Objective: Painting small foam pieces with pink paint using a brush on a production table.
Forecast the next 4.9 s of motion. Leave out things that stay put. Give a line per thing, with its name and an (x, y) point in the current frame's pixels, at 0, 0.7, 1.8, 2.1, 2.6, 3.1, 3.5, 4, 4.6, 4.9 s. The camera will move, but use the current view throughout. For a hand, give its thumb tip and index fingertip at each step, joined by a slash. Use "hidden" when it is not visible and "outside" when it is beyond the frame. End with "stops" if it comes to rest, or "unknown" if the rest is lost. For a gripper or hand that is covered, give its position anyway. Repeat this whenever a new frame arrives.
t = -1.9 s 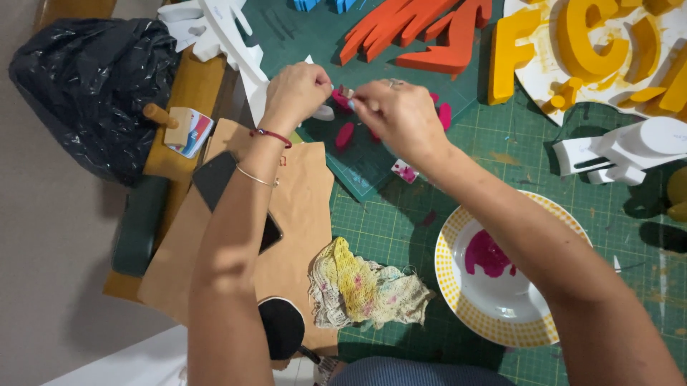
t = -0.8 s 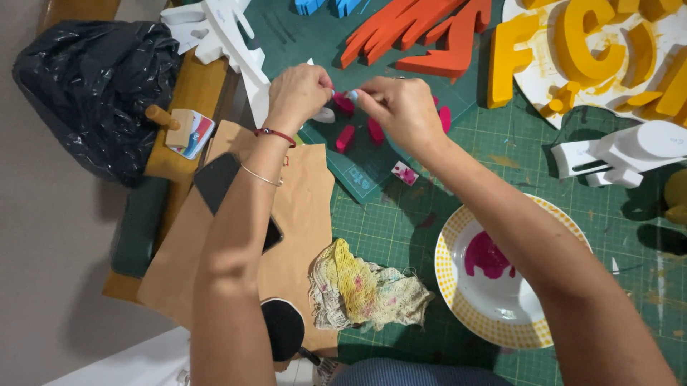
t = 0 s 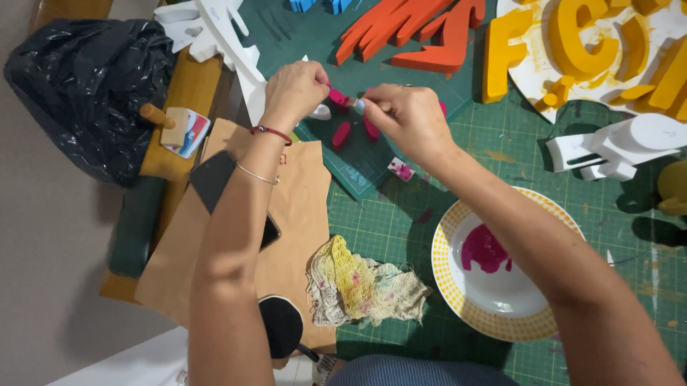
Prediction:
wooden-handled paintbrush: (355, 104) (363, 104) (393, 86) (396, 89) (408, 96) (417, 99) (420, 100) (428, 98) (389, 111) (386, 101)
left hand: (319, 83)/(325, 90) (310, 81)/(323, 83) (347, 84)/(357, 84) (343, 87)/(356, 88) (346, 89)/(362, 88) (361, 94)/(369, 84) (376, 102)/(378, 88) (366, 98)/(363, 85) (359, 87)/(356, 90) (360, 88)/(357, 85)
right hand: (361, 100)/(365, 109) (367, 98)/(371, 104) (400, 82)/(399, 88) (402, 85)/(402, 89) (416, 93)/(412, 96) (425, 96)/(425, 101) (427, 96)/(424, 101) (437, 95)/(433, 98) (417, 133)/(401, 115) (408, 117)/(393, 105)

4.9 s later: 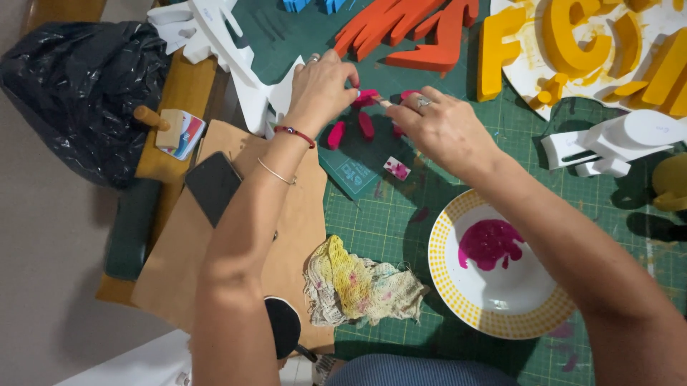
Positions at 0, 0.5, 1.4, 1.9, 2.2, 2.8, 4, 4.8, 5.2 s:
wooden-handled paintbrush: (382, 102) (367, 109) hidden hidden hidden hidden (373, 101) (371, 99) (363, 105)
left hand: (356, 89)/(353, 86) (356, 89)/(352, 77) (348, 87)/(350, 69) (341, 88)/(350, 70) (352, 89)/(349, 68) (357, 90)/(348, 68) (352, 90)/(347, 72) (345, 92)/(341, 77) (345, 91)/(341, 77)
right hand: (405, 117)/(390, 106) (386, 113)/(380, 115) (364, 104)/(364, 114) (363, 98)/(360, 107) (368, 94)/(357, 93) (393, 106)/(392, 113) (382, 109)/(395, 109) (387, 108)/(377, 101) (378, 115)/(375, 116)

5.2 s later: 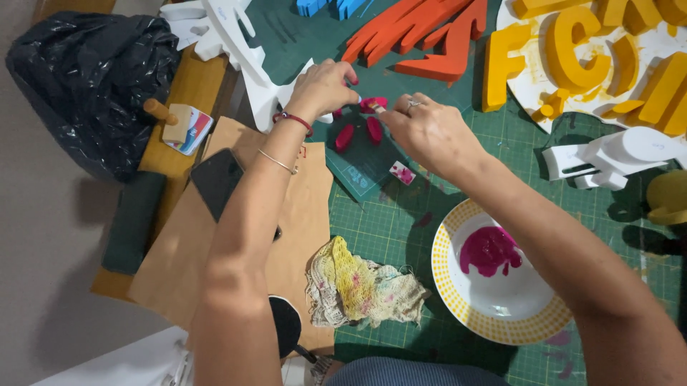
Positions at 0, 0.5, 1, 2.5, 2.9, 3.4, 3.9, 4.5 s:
wooden-handled paintbrush: (379, 109) (387, 111) (387, 117) (408, 119) (405, 117) (408, 116) (440, 126) (519, 179)
left hand: (358, 96)/(354, 81) (361, 95)/(356, 81) (365, 99)/(359, 84) (358, 99)/(356, 85) (355, 100)/(354, 85) (345, 91)/(356, 82) (347, 88)/(354, 76) (358, 122)/(368, 109)
right hand: (392, 120)/(390, 120) (401, 123)/(391, 118) (398, 128)/(390, 122) (422, 134)/(412, 125) (420, 132)/(410, 124) (422, 129)/(412, 123) (457, 147)/(448, 136) (542, 200)/(526, 184)

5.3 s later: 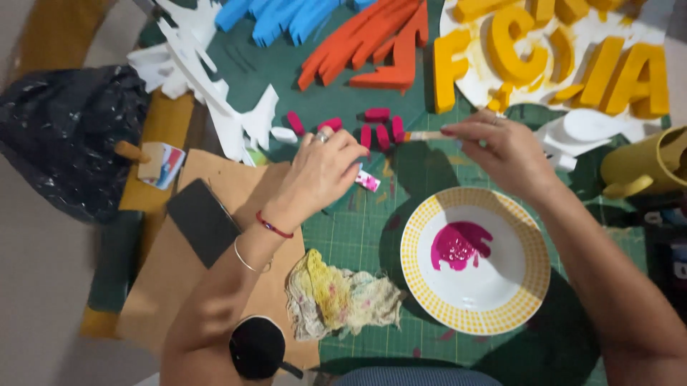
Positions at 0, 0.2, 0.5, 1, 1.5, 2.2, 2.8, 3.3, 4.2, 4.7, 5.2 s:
wooden-handled paintbrush: (437, 135) (439, 139) (441, 144) (447, 139) (426, 130) (419, 128) (421, 126) (420, 118) (417, 117) (418, 122) (421, 127)
left hand: (357, 168)/(363, 155) (355, 166)/(361, 153) (355, 165)/(362, 153) (356, 167)/(360, 159) (367, 176)/(372, 159) (376, 172)/(380, 149) stops
right hand: (460, 145)/(444, 131) (463, 145)/(445, 133) (465, 149)/(450, 136) (469, 148)/(456, 132) (447, 128)/(435, 118) (436, 127)/(422, 121) (435, 124)/(423, 119) (439, 106)/(431, 114) (432, 102)/(426, 109) (434, 108)/(429, 114) (437, 112)/(432, 120)

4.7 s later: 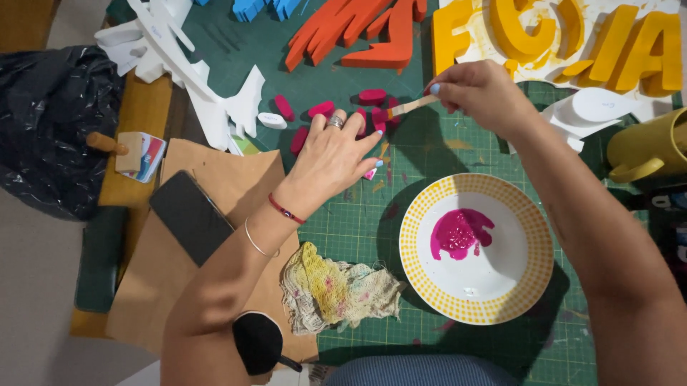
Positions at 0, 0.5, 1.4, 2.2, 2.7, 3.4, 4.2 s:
wooden-handled paintbrush: (416, 104) (419, 109) (419, 119) (419, 117) (431, 118) (444, 124) (423, 121)
left hand: (375, 159)/(376, 133) (376, 161)/(374, 135) (363, 138)/(366, 129) (365, 136)/(367, 127) (366, 137)/(365, 130) (359, 139)/(359, 129) (346, 135)/(350, 123)
right hand: (433, 88)/(428, 95) (437, 92)/(431, 101) (438, 107)/(430, 109) (438, 104)/(431, 106) (454, 103)/(445, 109) (467, 113)/(459, 114) (443, 112)/(429, 112)

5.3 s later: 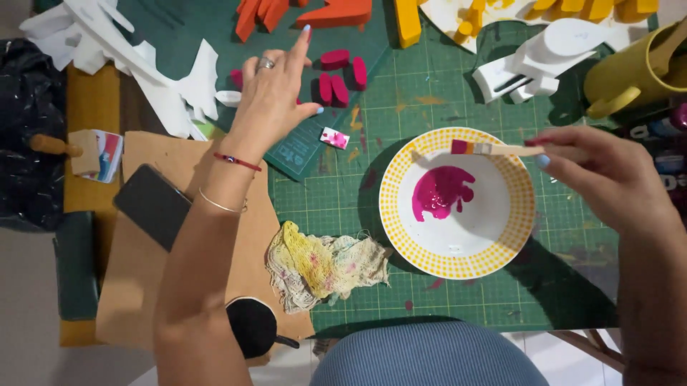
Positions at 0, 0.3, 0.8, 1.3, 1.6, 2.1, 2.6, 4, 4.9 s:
wooden-handled paintbrush: (515, 150) (519, 171) (501, 183) (502, 180) (500, 179) (415, 113) (356, 80) (352, 76) (353, 63)
small pink oval foam piece: (325, 89) (325, 89) (325, 89) (325, 89) (325, 89) (315, 91) stops
left hand: (319, 108)/(306, 32) (318, 104)/(314, 36) (320, 104)/(316, 37) (323, 104)/(323, 38) (316, 101)/(317, 40) (317, 109)/(315, 44) (298, 103)/(300, 75) (306, 124)/(304, 110) (303, 125)/(304, 111)
right hand: (543, 160)/(538, 145) (539, 179)/(532, 165) (523, 189)/(508, 178) (526, 188)/(513, 176) (523, 188)/(510, 177) (438, 117)/(421, 103) (365, 78)/(361, 73) (365, 75)/(358, 69) (368, 61)/(362, 57)

